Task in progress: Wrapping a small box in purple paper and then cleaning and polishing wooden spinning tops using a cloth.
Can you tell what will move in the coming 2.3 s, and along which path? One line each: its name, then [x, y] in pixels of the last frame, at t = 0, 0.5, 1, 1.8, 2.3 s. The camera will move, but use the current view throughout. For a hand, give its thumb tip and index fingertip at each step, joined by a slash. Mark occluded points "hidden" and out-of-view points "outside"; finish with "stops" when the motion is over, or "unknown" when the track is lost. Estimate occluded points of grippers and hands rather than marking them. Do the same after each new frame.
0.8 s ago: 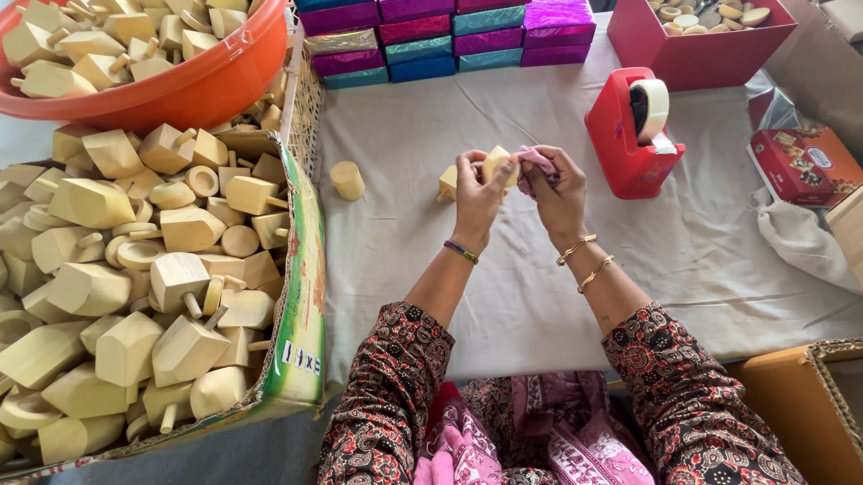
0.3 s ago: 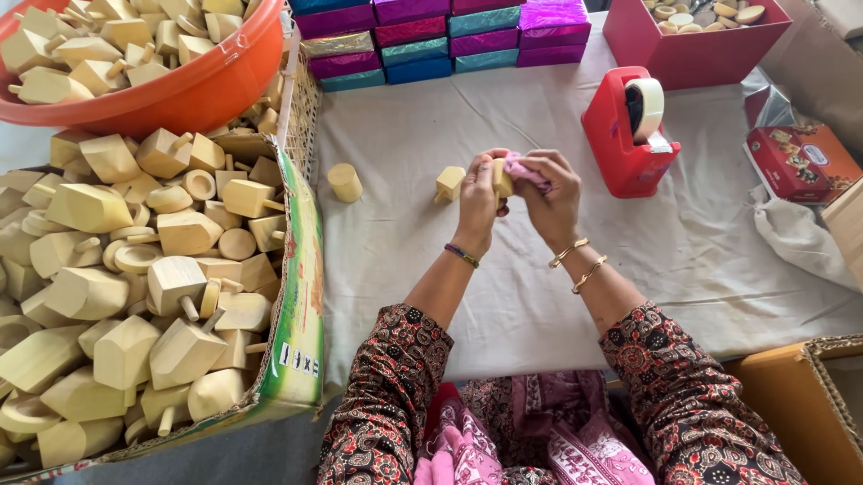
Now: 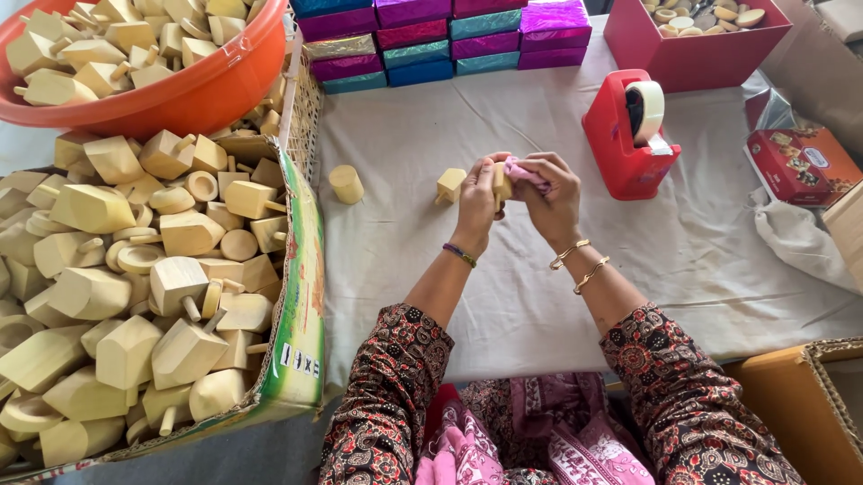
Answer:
pink cloth: [526, 174] [527, 169] [521, 176] [509, 185] [510, 185]
right hand: [517, 185]/[511, 167] [523, 171]/[522, 157] [520, 182]/[515, 164] [503, 189]/[498, 175] [503, 191]/[496, 176]

